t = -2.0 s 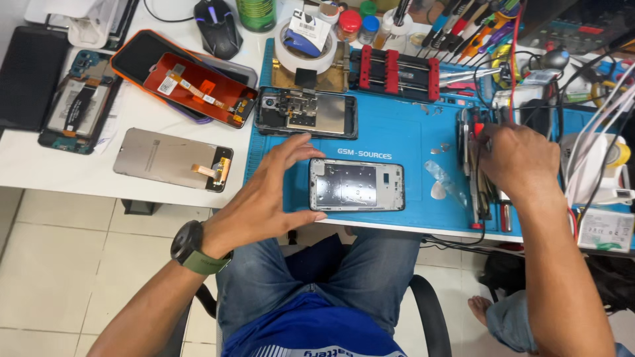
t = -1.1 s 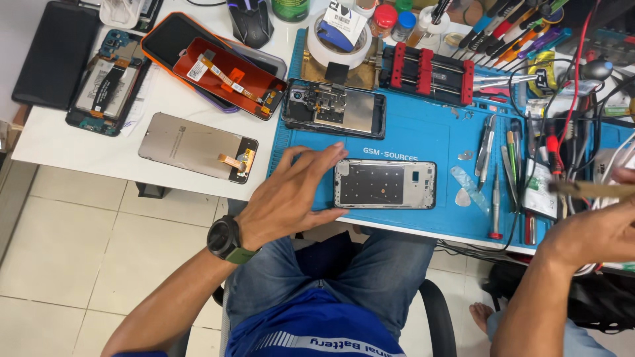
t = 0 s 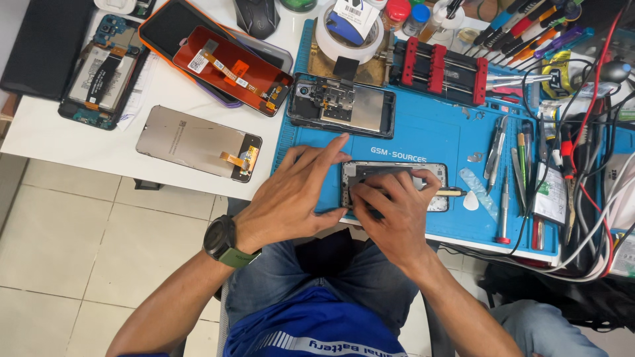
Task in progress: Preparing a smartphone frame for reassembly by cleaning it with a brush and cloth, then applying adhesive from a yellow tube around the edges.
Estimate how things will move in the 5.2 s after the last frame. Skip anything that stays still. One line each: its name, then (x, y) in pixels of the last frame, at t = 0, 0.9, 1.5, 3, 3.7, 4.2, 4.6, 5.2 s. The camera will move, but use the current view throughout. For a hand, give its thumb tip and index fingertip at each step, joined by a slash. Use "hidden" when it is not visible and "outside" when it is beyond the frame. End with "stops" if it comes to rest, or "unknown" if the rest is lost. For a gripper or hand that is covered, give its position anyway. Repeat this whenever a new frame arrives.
grey and black smartphone frame: (394, 186) (395, 188) (395, 189) (398, 198) (400, 197) (400, 199) stops
slim scraping tool with tan and black handle: (412, 194) (412, 202) (412, 204) (402, 173) (403, 171) (423, 177) (448, 184) (481, 196)
left hand: (344, 217)/(345, 142) (342, 216)/(347, 145) (342, 218)/(348, 148) (340, 223)/(356, 147) (347, 226)/(361, 151) (346, 227)/(362, 153) stops
right hand: (358, 193)/(354, 199) (359, 195)/(352, 199) (355, 206)/(350, 211) (350, 209)/(350, 218) (356, 213)/(355, 221) (375, 217)/(369, 223) (397, 220)/(390, 226) (432, 231)/(425, 236)

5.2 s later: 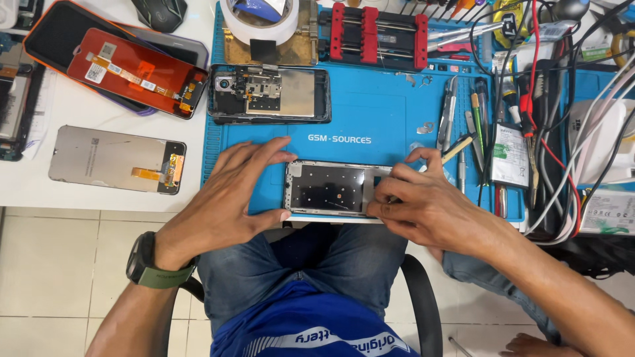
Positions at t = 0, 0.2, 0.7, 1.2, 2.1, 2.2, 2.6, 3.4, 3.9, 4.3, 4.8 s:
slim scraping tool with tan and black handle: (426, 172) (441, 172) (465, 175) (377, 168) (348, 165) (348, 164) (362, 163) (443, 174) (475, 180) (485, 186) (418, 200)
left hand: (286, 223)/(291, 145) (287, 223)/(292, 146) (288, 222)/(293, 147) (283, 226)/(290, 147) (286, 223)/(287, 146) (286, 224)/(287, 146) (286, 226)/(290, 148) (285, 225)/(297, 149) (286, 223)/(297, 150) (289, 223)/(294, 150) (317, 215)/(314, 174)
right hand: (379, 216)/(373, 223) (389, 215)/(384, 222) (410, 220)/(401, 223) (317, 208)/(324, 216) (299, 207)/(289, 216) (297, 208)/(291, 215) (309, 210)/(312, 217) (384, 217)/(376, 221) (408, 220)/(402, 224) (428, 203)/(419, 198) (385, 186)/(382, 170)

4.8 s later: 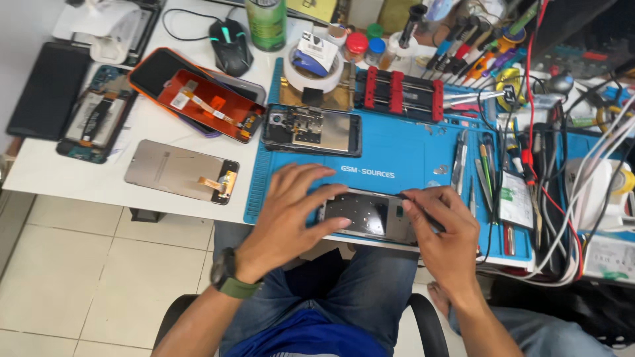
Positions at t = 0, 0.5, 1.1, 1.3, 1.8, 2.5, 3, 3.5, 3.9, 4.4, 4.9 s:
slim scraping tool with tan and black handle: (437, 224) (413, 230) (450, 230) (512, 198) hidden hidden hidden hidden (360, 294) (340, 264) (353, 257)
crumpled white tissue: hidden hidden hidden hidden hidden hidden hidden (399, 169) (256, 206) (267, 211) (282, 213)
left hand: (350, 230)/(349, 195) (370, 206)/(366, 207) (369, 184)/(382, 163) (351, 175)/(379, 159) (349, 179)/(361, 162) (356, 178)/(366, 165) (358, 180)/(364, 169) (351, 209)/(355, 160) (241, 219)/(267, 189) (258, 234)/(279, 215) (275, 227)/(280, 209)
right hand: (409, 211)/(406, 198) (381, 214)/(378, 204) (421, 209)/(422, 198) (488, 175)/(494, 165) (524, 3)/(516, 6) outside outside (443, 181)/(451, 180) (332, 234)/(326, 215) (320, 253)/(317, 231) (320, 251)/(297, 227)

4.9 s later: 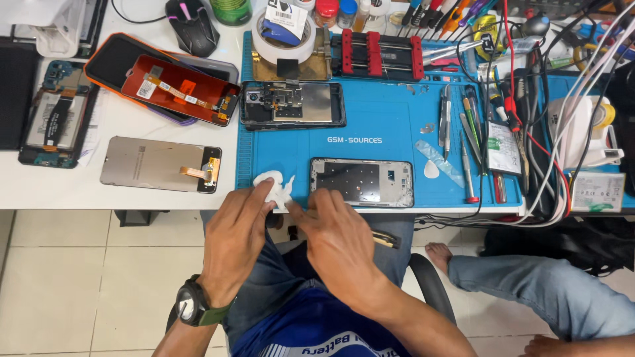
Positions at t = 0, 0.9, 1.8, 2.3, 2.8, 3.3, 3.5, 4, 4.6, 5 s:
grey and black smartphone frame: (362, 183) (362, 183) (349, 187) (353, 196) (353, 196) (355, 197) (355, 198) (358, 194) (358, 193) (356, 188)
slim scraping tool with tan and black handle: (352, 226) (452, 223) (442, 174) (417, 168) (419, 173) (418, 170) (416, 171) (409, 183) (403, 201) (397, 215)
crumpled white tissue: (274, 189) (269, 161) stops
left hand: (270, 207)/(272, 187) (324, 218)/(337, 151) (362, 233)/(298, 189) (366, 253)/(291, 223) (366, 249)/(303, 232) (371, 251)/(316, 229) (372, 251)/(317, 229) (369, 248)/(319, 228) (369, 250)/(323, 229) (363, 249)/(320, 227)
right hand: (318, 225)/(292, 204) (434, 208)/(430, 193) (407, 161)/(401, 155) (373, 150)/(369, 148) (373, 152)/(370, 150) (368, 152)/(364, 155) (369, 153)/(363, 154) (358, 167)/(355, 173) (348, 187)/(347, 188) (342, 210)/(340, 218)

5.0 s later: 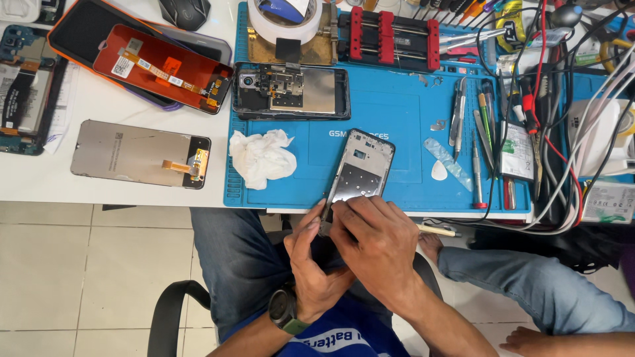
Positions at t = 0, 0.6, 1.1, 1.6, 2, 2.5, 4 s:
slim scraping tool with tan and black handle: (402, 222) (425, 149) (409, 185) (418, 169) (418, 149) (405, 193) (391, 219)
right hand: (342, 213)/(339, 221) (370, 138)/(363, 136) (344, 178)/(341, 182) (362, 161)/(353, 156) (362, 140)/(355, 140) (349, 185)/(342, 180) (338, 216)/(330, 221)

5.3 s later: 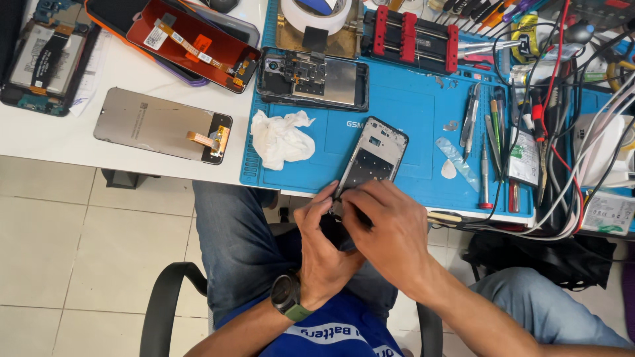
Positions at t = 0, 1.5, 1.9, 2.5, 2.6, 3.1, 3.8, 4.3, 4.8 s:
grey and black smartphone frame: (369, 174) (372, 174) (373, 175) (384, 169) (383, 166) (385, 156) (385, 156) (387, 159) (390, 170)
slim scraping tool with tan and black handle: (405, 212) (407, 209) (408, 186) (408, 137) (400, 135) (349, 138) (453, 162) (426, 159) (408, 157)
crumpled white tissue: (282, 138) (282, 138) (282, 138) (282, 138) (282, 138) (277, 120) (287, 118) stops
left hand: (372, 238)/(333, 207) (370, 237)/(333, 207) (375, 240)/(335, 204) (356, 212)/(334, 152) (353, 214)/(342, 161) (278, 151)/(287, 128) (291, 158)/(306, 132) (362, 208)/(314, 144) (358, 215)/(314, 145)
right hand: (351, 205)/(346, 207) (347, 212)/(341, 216) (342, 217)/(345, 218) (360, 146)/(361, 150) (339, 137)/(342, 139) (299, 151)/(294, 151) (418, 151)/(407, 146) (377, 168)/(374, 167) (347, 172)/(344, 175)

